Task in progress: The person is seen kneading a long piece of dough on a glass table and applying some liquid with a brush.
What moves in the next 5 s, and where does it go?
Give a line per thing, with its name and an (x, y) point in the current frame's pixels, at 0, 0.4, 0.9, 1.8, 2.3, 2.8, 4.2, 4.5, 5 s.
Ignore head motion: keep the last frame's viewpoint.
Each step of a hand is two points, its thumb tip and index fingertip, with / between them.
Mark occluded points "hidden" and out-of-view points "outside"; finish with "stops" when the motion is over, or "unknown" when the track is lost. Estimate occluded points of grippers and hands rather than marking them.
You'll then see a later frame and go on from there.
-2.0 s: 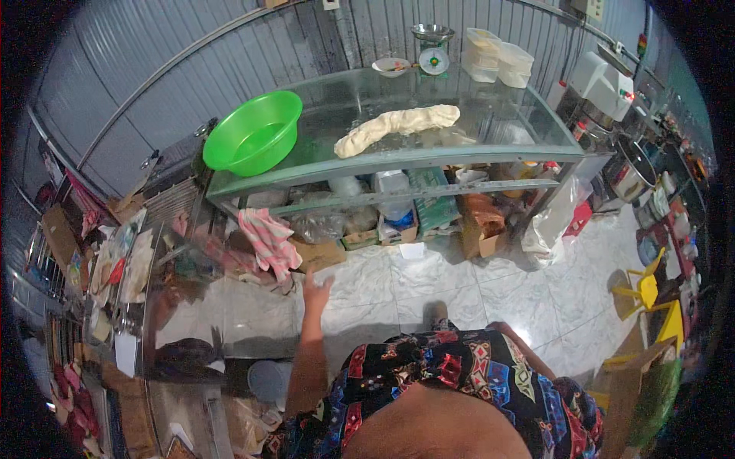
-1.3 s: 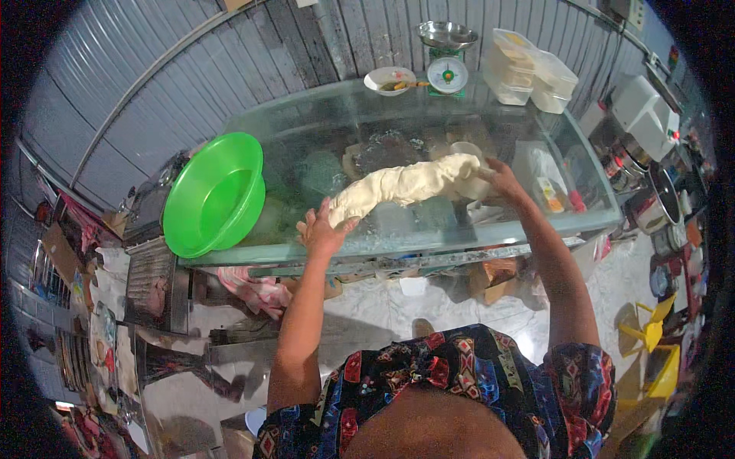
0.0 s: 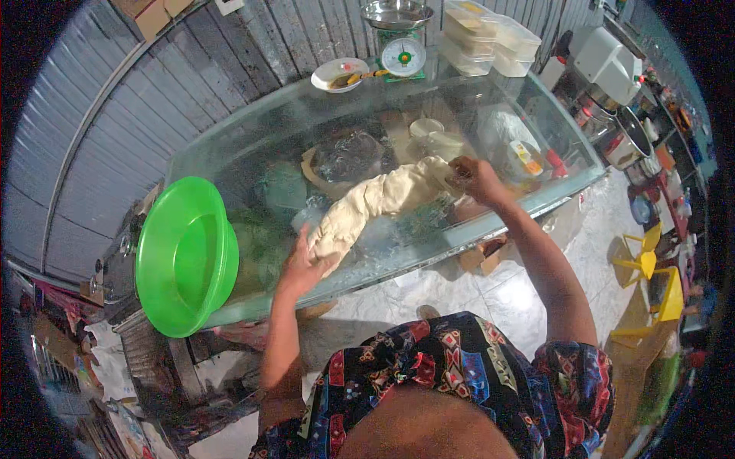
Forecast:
long roll of pale dough: (377, 195) (387, 196) (377, 213) (358, 211) (372, 206) (382, 213) (375, 206) (379, 200) (379, 215)
left hand: (335, 253)/(310, 226) (390, 213)/(366, 168) (399, 219)/(394, 188) (402, 201)/(378, 172) (395, 216)/(386, 181) (396, 176)/(380, 158) (378, 150)/(360, 139) (370, 151)/(359, 141) (405, 209)/(398, 195)
right hand: (442, 179)/(444, 161) (396, 171)/(408, 153) (419, 209)/(420, 177) (393, 157)/(393, 136) (419, 213)/(414, 188) (430, 174)/(427, 172) (394, 154)/(392, 140) (406, 202)/(400, 184) (421, 222)/(418, 193)

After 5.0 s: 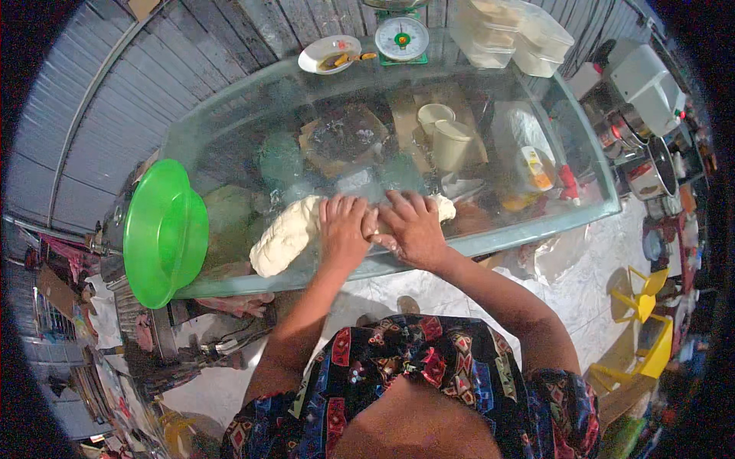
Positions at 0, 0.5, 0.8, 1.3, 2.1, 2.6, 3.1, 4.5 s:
long roll of pale dough: (345, 216) (352, 208) (348, 198) (343, 193) (338, 225) (350, 231) (352, 215) (347, 217)
yellow-handled brush: (342, 60) (342, 60) (342, 60) (342, 60) (342, 60) (342, 60) (342, 60) (330, 50)
left hand: (370, 217)/(365, 199) (365, 171)/(354, 151) (321, 139)/(326, 143) (326, 220)/(306, 192) (294, 247)/(269, 212) (294, 256)/(283, 238) (288, 230)/(284, 225) (271, 236)/(245, 226)
right hand: (378, 239)/(383, 204) (370, 162)/(380, 150) (383, 132)/(391, 119) (306, 199)/(314, 182) (332, 249)/(331, 226) (304, 267)/(299, 239) (288, 226)/(305, 222) (331, 38)/(337, 36)

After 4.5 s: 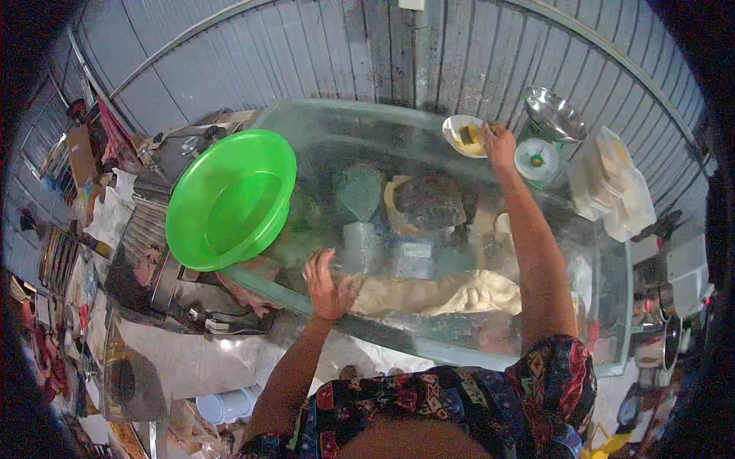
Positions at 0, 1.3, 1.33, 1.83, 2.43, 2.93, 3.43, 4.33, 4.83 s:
yellow-handled brush: (478, 135) (505, 152) (507, 153) (393, 232) (454, 247) (515, 241) (514, 158) (479, 153) (479, 153)
left hand: (352, 276)/(330, 251) (367, 304)/(358, 271) (370, 306)/(361, 273) (366, 308)/(358, 290) (361, 311)/(352, 284) (362, 317)/(348, 275) (356, 315)/(354, 275) (360, 314)/(353, 278) (354, 308)/(353, 282)
right hand: (483, 125)/(486, 125) (535, 145)/(529, 152) (542, 149)/(535, 155) (443, 201)/(437, 209) (496, 225)/(494, 233) (551, 226)/(547, 237) (560, 162)/(553, 168) (410, 270)/(415, 235) (368, 297)/(369, 276)

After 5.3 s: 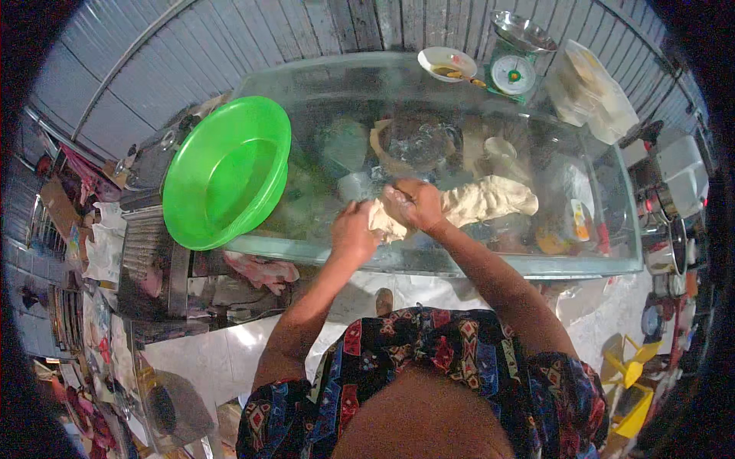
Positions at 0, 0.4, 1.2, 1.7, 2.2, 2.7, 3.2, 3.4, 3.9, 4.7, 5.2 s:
long roll of pale dough: (450, 207) (448, 202) (449, 203) (441, 202) (445, 204) (454, 204) (447, 198) (446, 198) (460, 195) (438, 200) (440, 206)
left hand: (379, 231)/(371, 202) (354, 193)/(349, 149) (373, 191)/(369, 171) (378, 162)/(369, 153) (343, 205)/(329, 181) (378, 215)/(372, 198) (364, 171)/(354, 169) (359, 170)/(351, 168) (407, 219)/(396, 172) (428, 196)/(405, 174) (424, 254)/(416, 205)
right hand: (386, 193)/(390, 186) (402, 187)/(408, 159) (383, 191)/(385, 173) (384, 162)/(392, 159) (397, 255)/(389, 219) (386, 221)/(388, 201) (373, 167)/(389, 178) (379, 160)/(391, 166) (434, 232)/(420, 196) (418, 174)/(433, 182) (442, 221)/(446, 194)

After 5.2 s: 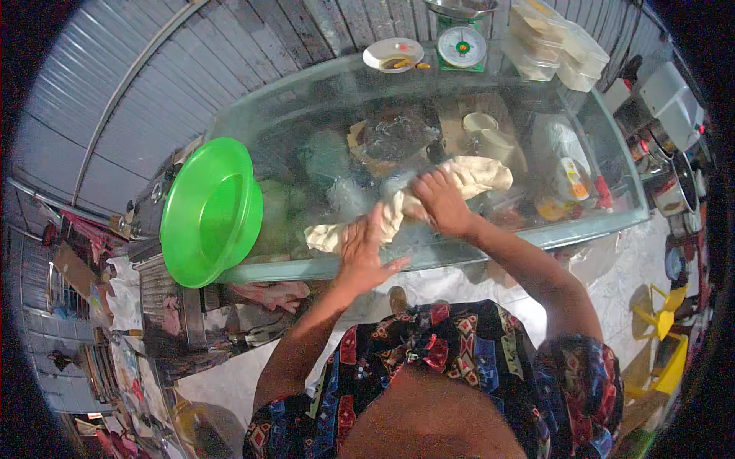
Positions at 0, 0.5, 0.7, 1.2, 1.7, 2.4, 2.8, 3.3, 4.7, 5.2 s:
long roll of pale dough: (404, 203) (421, 202) (422, 214) (420, 206) (420, 217) (377, 153) (399, 189) (388, 193) stops
left hand: (399, 254)/(378, 208) (447, 218)/(425, 177) (436, 234)/(427, 191) (433, 201)/(415, 182) (428, 222)/(432, 198) (387, 172)/(369, 145) (408, 227)/(395, 163) (429, 199)/(411, 164) (430, 224)/(426, 168) (441, 202)/(421, 168)
right hand: (411, 217)/(411, 189) (457, 180)/(445, 148) (451, 202)/(439, 163) (437, 179)/(444, 158) (453, 202)/(460, 171) (438, 135)/(412, 113) (462, 184)/(436, 158) (427, 170)/(430, 153) (452, 172)/(448, 153) (436, 194)/(444, 169)

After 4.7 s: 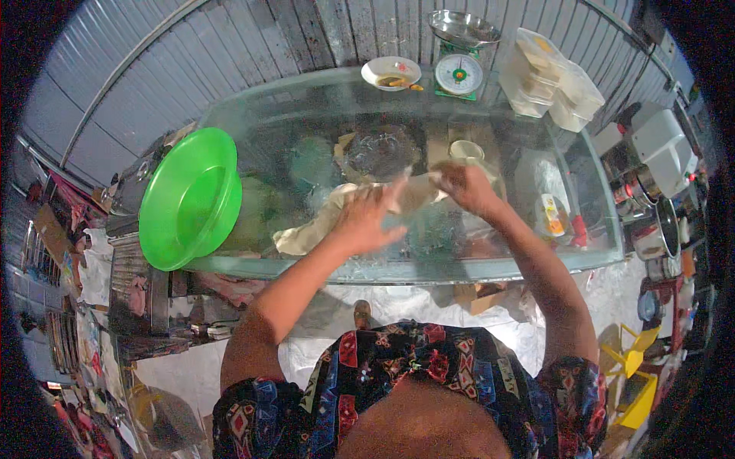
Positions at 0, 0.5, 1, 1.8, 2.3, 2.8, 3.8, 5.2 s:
long roll of pale dough: (367, 200) (366, 205) (368, 190) (379, 185) (367, 190) (363, 194) (368, 199) (377, 193)
left hand: (401, 241)/(405, 186) (416, 221)/(401, 186) (407, 168)/(390, 158) (421, 189)/(415, 157) (427, 160)/(405, 145) (372, 222)/(350, 175) (395, 209)/(389, 173) (402, 202)/(391, 160)
right hand: (430, 194)/(429, 175) (411, 213)/(424, 191) (414, 140)/(426, 144) (430, 181)/(436, 160) (426, 142)/(438, 148) (422, 176)/(433, 156) (403, 203)/(401, 177) (419, 212)/(421, 182)

